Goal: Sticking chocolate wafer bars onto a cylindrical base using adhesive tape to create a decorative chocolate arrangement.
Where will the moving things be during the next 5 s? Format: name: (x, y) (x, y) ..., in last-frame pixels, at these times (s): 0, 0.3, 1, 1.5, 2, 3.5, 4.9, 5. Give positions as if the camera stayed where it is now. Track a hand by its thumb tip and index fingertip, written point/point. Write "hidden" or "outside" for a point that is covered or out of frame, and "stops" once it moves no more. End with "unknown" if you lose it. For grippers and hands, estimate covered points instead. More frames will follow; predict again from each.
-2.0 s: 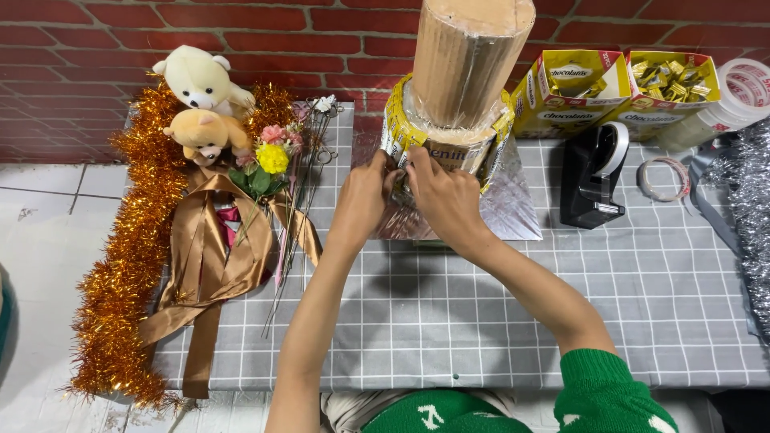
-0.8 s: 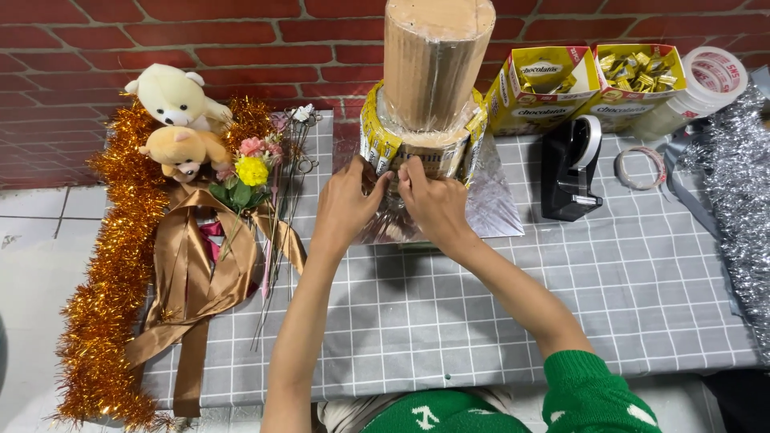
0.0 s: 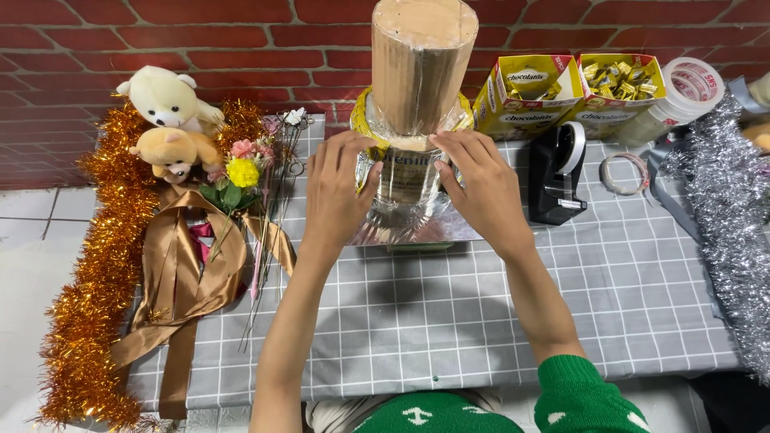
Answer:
left hand: (377, 164)/(373, 144) (415, 156)/(412, 136) (411, 160)/(407, 147) (411, 161)/(404, 145) (409, 161)/(402, 147) (409, 158)/(403, 146) (381, 188)/(371, 176) (380, 188)/(369, 178)
right hand: (438, 162)/(430, 141) (433, 164)/(423, 137) (430, 167)/(426, 145) (492, 117)/(484, 119) (514, 100)/(528, 93) (504, 85)/(525, 78) (399, 157)/(411, 154) (396, 157)/(410, 154)

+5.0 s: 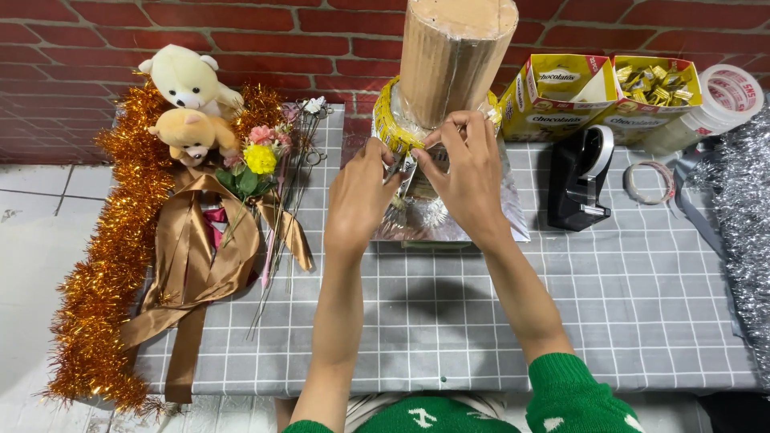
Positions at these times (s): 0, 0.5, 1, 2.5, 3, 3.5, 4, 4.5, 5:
yellow and silver wrapped wafer bar: (407, 177) (407, 172) (404, 165) (407, 159) (405, 163) stops
left hand: (399, 178)/(388, 167) (410, 174)/(391, 142) (414, 173)/(402, 142) (410, 170)/(409, 132) stops
right hand: (417, 147)/(431, 145) (418, 146)/(424, 143) (419, 148)/(423, 139) (548, 158)/(547, 165) (594, 195)/(594, 202) (600, 213)/(594, 225) (588, 224)/(590, 232) (495, 188)/(491, 177) (424, 138)/(422, 140)

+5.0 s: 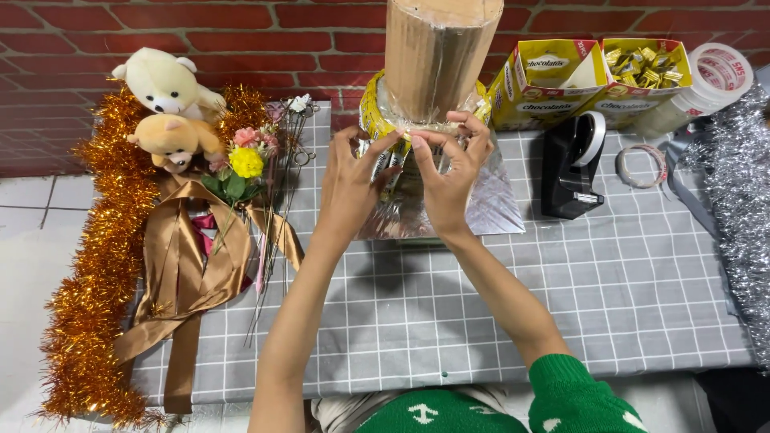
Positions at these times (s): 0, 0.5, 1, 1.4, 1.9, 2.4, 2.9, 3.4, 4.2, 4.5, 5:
right hand: (414, 136)/(411, 138) (412, 137)/(412, 138) (408, 136)/(413, 140) (406, 136)/(413, 137) (404, 134)/(417, 130) (402, 138)/(408, 128) (501, 177)/(491, 167) (593, 181)/(586, 188) (594, 215)/(590, 225) (585, 204)/(585, 200) (409, 185)/(416, 161)

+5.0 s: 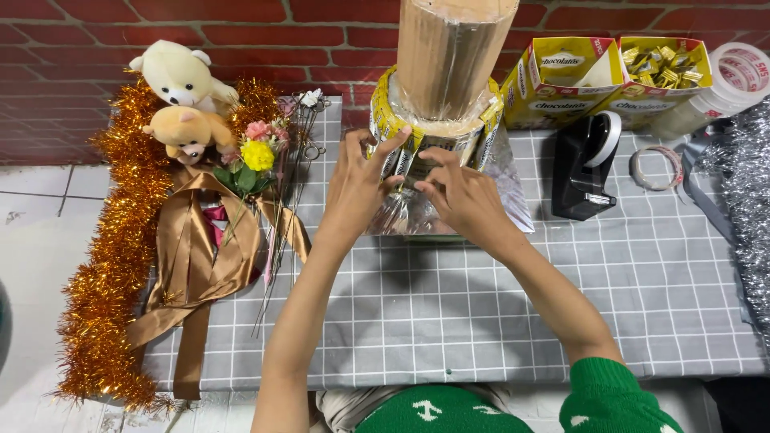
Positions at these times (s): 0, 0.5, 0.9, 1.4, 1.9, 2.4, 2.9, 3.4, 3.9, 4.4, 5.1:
yellow and silver wrapped wafer bar: hidden hidden hidden hidden hidden hidden hidden hidden (581, 59) (469, 155) (417, 185)
left hand: (401, 178)/(405, 131) (398, 178)/(404, 132) (397, 178)/(404, 133) (398, 177)/(405, 132) (401, 179)/(404, 135) (410, 168)/(401, 134) (408, 167)/(399, 133) (406, 166)/(399, 133) (408, 169)/(400, 134) (405, 162)/(395, 132) (430, 159)/(425, 154)
right hand: (419, 182)/(427, 158) (410, 167)/(426, 155) (410, 175)/(426, 160) (421, 166)/(432, 156) (431, 178)/(437, 162) (550, 73)/(566, 74) (553, 76)/(569, 78) (540, 85)/(561, 81) (599, 53)/(607, 45) (499, 150)/(498, 133) (453, 157)/(460, 180)

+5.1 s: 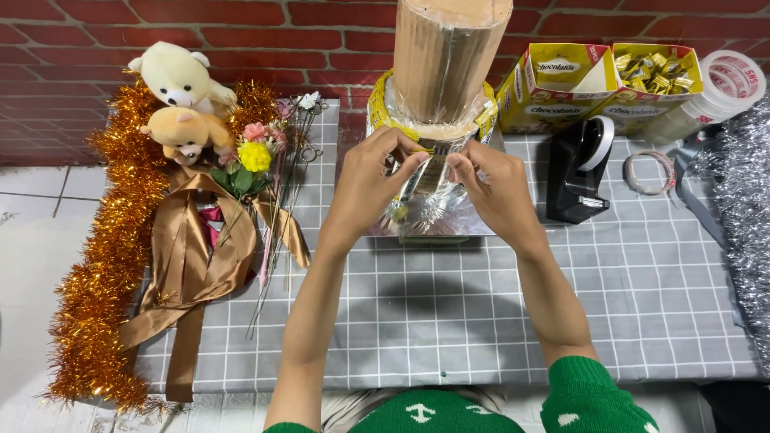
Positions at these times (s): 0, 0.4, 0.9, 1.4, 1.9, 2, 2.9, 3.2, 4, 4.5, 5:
yellow and silver wrapped wafer bar: (413, 183) (413, 184) (417, 171) stops
left hand: (426, 157)/(420, 152) (427, 169)/(418, 146) (413, 169)/(405, 115) (419, 170)/(414, 126) (422, 170)/(422, 129) stops
right hand: (448, 156)/(455, 178) (434, 158)/(431, 156) (430, 139)/(432, 139) (427, 138)/(431, 135) (489, 174)/(482, 159) (535, 175)/(532, 164) (605, 194)/(601, 212) (589, 209)/(586, 219) (441, 142)/(444, 142) (435, 135)/(436, 139) (429, 131)/(438, 131)

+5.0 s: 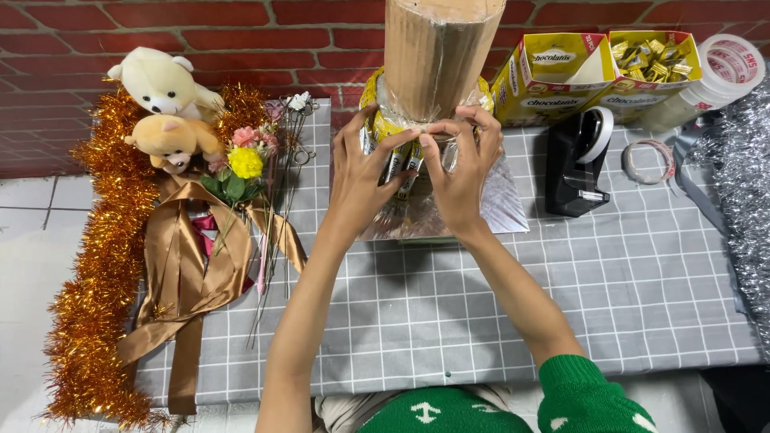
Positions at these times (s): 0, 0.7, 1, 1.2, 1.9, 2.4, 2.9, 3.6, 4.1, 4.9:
right hand: (423, 134)/(432, 133) (498, 108)/(479, 100) (531, 113)/(493, 100) (509, 122)/(479, 103) (497, 141)/(474, 111) (604, 146)/(591, 137) (596, 177)/(585, 186) (587, 205)/(582, 214) (616, 202)/(613, 199) (423, 173)/(429, 170)

